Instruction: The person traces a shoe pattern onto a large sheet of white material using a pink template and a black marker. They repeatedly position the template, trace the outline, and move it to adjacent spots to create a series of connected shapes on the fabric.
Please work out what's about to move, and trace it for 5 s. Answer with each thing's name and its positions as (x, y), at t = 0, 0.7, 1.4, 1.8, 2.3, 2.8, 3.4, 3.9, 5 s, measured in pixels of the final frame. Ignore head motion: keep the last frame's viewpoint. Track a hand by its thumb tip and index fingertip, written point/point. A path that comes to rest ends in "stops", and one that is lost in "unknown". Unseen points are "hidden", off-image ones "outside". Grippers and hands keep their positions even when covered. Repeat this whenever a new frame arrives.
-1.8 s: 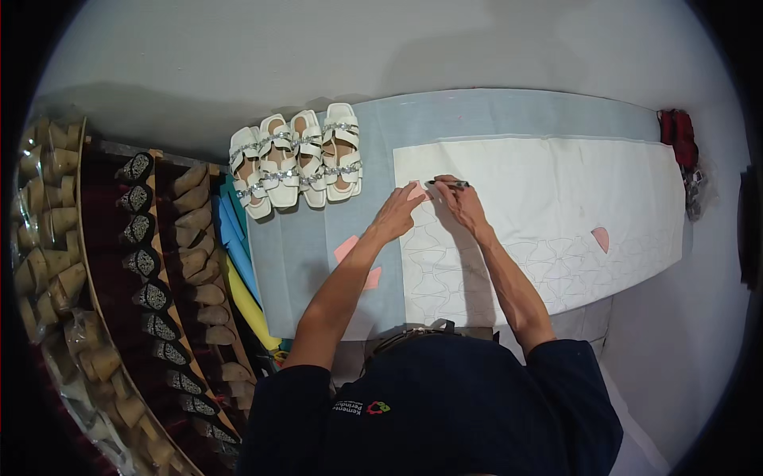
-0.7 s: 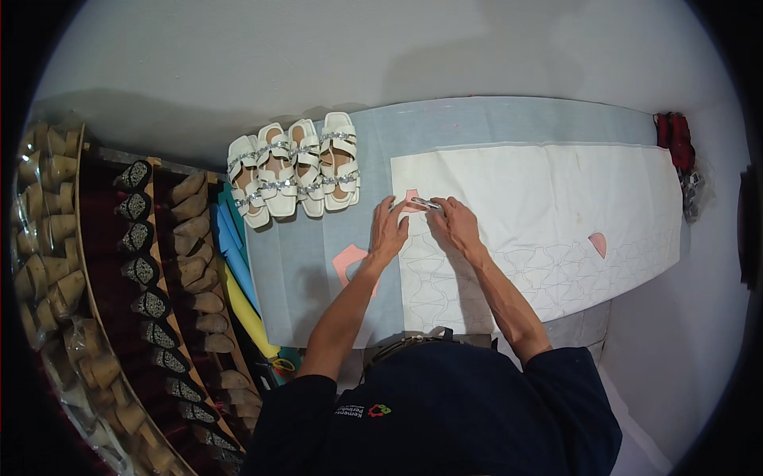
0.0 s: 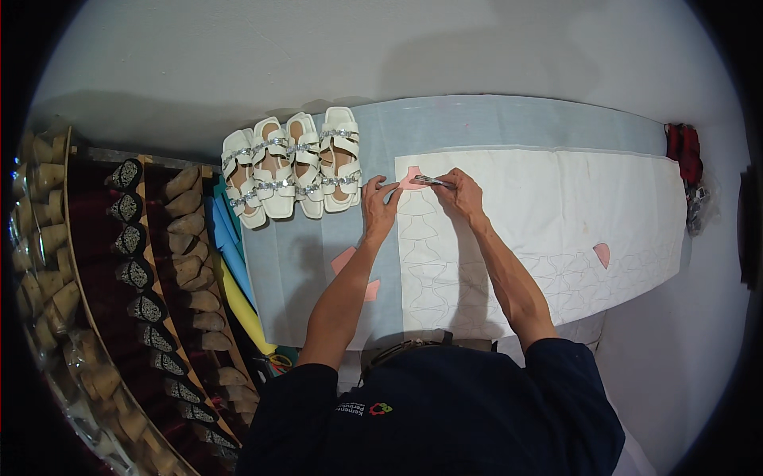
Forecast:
black marker pen: (433, 182) (434, 184) (434, 184) (454, 146) (417, 166) (414, 164) (418, 155) (424, 153) (438, 167)
left hand: (401, 191)/(397, 183) (402, 192)/(397, 185) (401, 191)/(401, 182) (416, 208)/(415, 186) (437, 216)/(421, 194) (437, 215)/(422, 197) (437, 212)/(422, 187) (435, 210)/(423, 187) (416, 206)/(423, 183)
right hand: (435, 187)/(436, 182) (436, 188)/(437, 184) (435, 190)/(437, 185) (443, 146)/(441, 157) (406, 174)/(408, 177) (403, 174)/(407, 176) (411, 165)/(413, 163) (415, 164)/(418, 160) (429, 169)/(427, 170)

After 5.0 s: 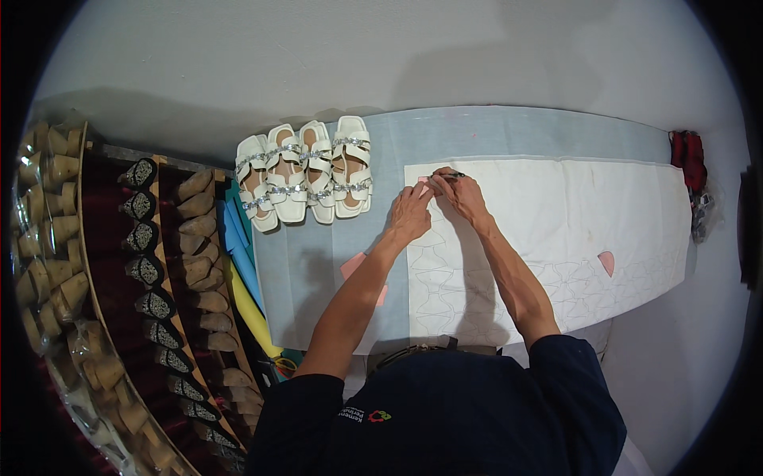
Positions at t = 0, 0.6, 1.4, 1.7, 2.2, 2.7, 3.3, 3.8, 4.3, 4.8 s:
small pink flared template: (423, 182) (424, 193) (424, 192) (428, 191) (425, 195) (441, 239) (450, 255) stops
black marker pen: (446, 176) (454, 198) (451, 190) (461, 185) (493, 206) (481, 247) (459, 245) stops
left hand: (424, 214)/(431, 192) (411, 192)/(433, 188) (419, 192)/(437, 190) (419, 195)/(436, 191) (419, 200)/(421, 187) (440, 244)/(433, 243) (452, 278)/(447, 261) (440, 273)/(445, 253) stops
right hand: (437, 177)/(435, 179) (439, 199)/(438, 197) (441, 194)/(440, 195) (450, 189)/(450, 190) (481, 209)/(476, 215) (477, 257)/(478, 253) (465, 256)/(466, 240) (463, 249)/(467, 236) stops

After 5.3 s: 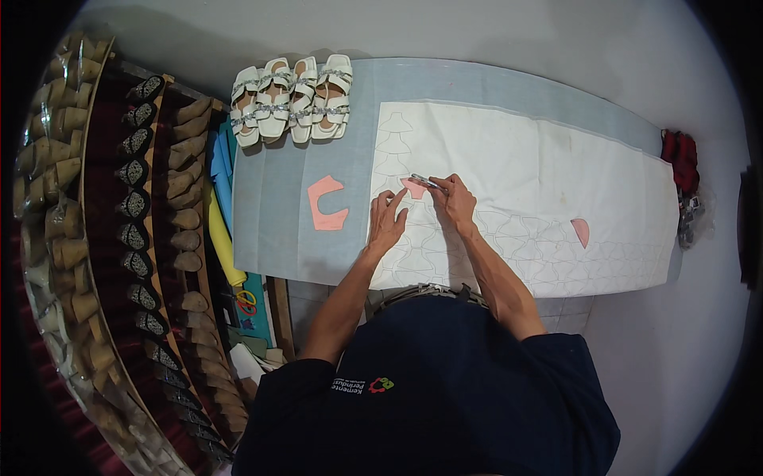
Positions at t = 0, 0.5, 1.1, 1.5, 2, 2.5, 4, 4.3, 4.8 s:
black marker pen: (427, 182) (428, 182) (427, 183) (429, 184) (428, 184) (426, 183) (426, 171) (420, 172) (404, 168)
right hand: (430, 188)/(433, 178) (432, 188)/(433, 178) (431, 188)/(433, 178) (431, 188)/(433, 178) (432, 189)/(433, 178) (432, 189)/(433, 178) (412, 180)/(419, 188) (408, 182)/(419, 189) (400, 180)/(416, 182)

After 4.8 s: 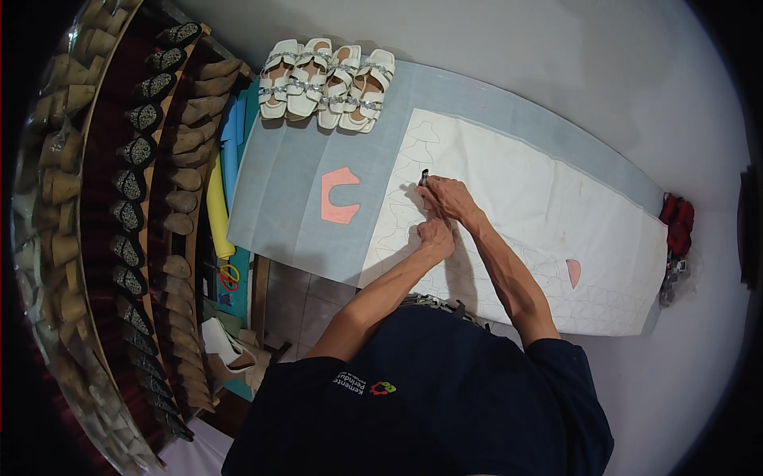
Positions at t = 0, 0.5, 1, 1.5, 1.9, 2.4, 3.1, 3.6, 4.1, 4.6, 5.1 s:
small pink flared template: (421, 190) (422, 190) (423, 190) (429, 194) (433, 198) (437, 198) (433, 198) (434, 199) (430, 200) (433, 178) (433, 176)
black marker pen: (424, 177) (428, 167) (442, 180) (467, 194) (471, 201) (449, 211) (458, 196) (472, 188) (444, 197) (457, 170) (459, 168)
left hand: (456, 233)/(438, 235) (448, 231)/(433, 220) (436, 228)/(429, 215) (418, 218)/(437, 199) (415, 198)/(432, 199) (427, 205)/(434, 199) (423, 204)/(436, 200) (422, 204)/(434, 199) (422, 214)/(428, 200) (423, 204)/(430, 183) unknown
right hand: (419, 188)/(432, 193) (420, 179)/(426, 179) (432, 180)/(431, 184) (457, 192)/(453, 196) (460, 199)/(460, 201) (439, 210)/(438, 210) (449, 200)/(447, 204) (464, 188)/(462, 192) (445, 204)/(450, 196) (451, 178)/(460, 180) (449, 177)/(465, 176)

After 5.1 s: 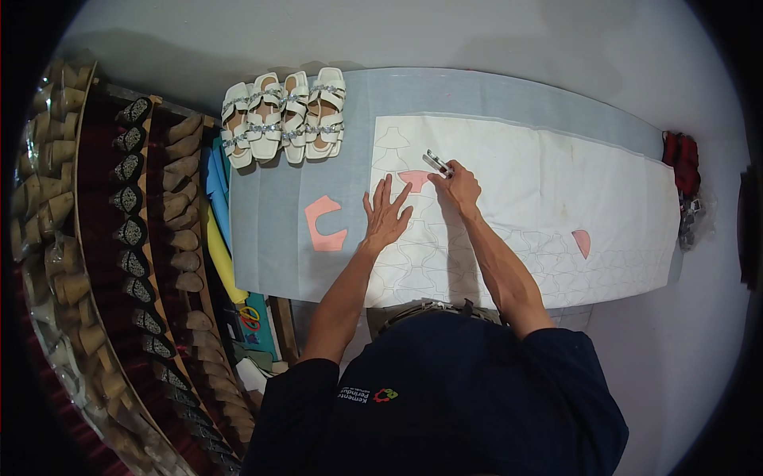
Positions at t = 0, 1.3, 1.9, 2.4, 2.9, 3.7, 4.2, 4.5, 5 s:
black marker pen: (438, 164) (448, 141) (419, 168) (414, 167) (405, 162) (412, 156) (423, 160) (418, 161) (449, 169)
right hand: (429, 177)/(446, 171) (440, 141)/(440, 151) (407, 176)/(418, 182) (405, 177)/(422, 182) (400, 173)/(414, 173) (402, 166)/(406, 165) (410, 164)/(410, 164) (407, 166)/(407, 165) (439, 172)/(439, 172)

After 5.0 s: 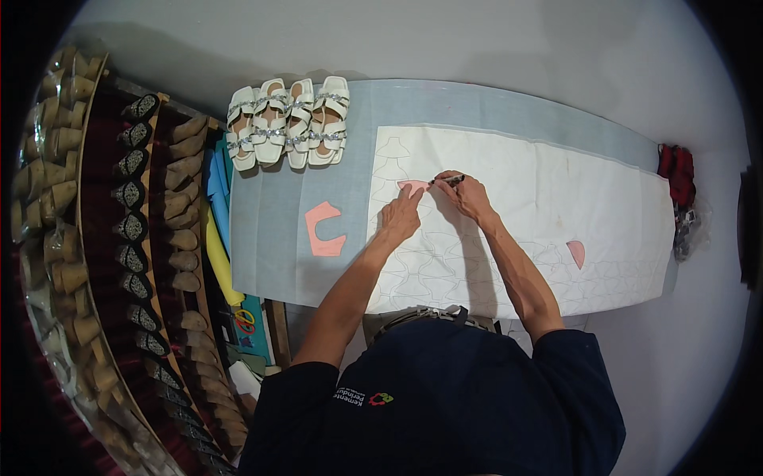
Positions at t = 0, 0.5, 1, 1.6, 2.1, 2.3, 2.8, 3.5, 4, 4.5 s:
small pink flared template: (414, 187) (420, 190) (420, 187) (419, 190) (417, 190) (418, 190) (418, 190) (414, 171) stops
black marker pen: (448, 180) (446, 192) (434, 195) (442, 191) (442, 180) (450, 176) (452, 176) (429, 166) (431, 157) (432, 156)
left hand: (412, 212)/(421, 189) (403, 193)/(420, 192) (411, 195)/(421, 192) (407, 197)/(419, 190) (407, 197)/(419, 193) (407, 195)/(418, 192) (406, 196)/(420, 191) (414, 201)/(415, 180) unknown
right hand: (438, 181)/(438, 182) (431, 195)/(432, 194) (419, 200)/(421, 199) (429, 197)/(430, 196) (429, 187)/(431, 189) (438, 180)/(439, 182) (441, 179)/(443, 181) (430, 178)/(442, 169) (427, 169)/(440, 161) (426, 168)/(440, 159)

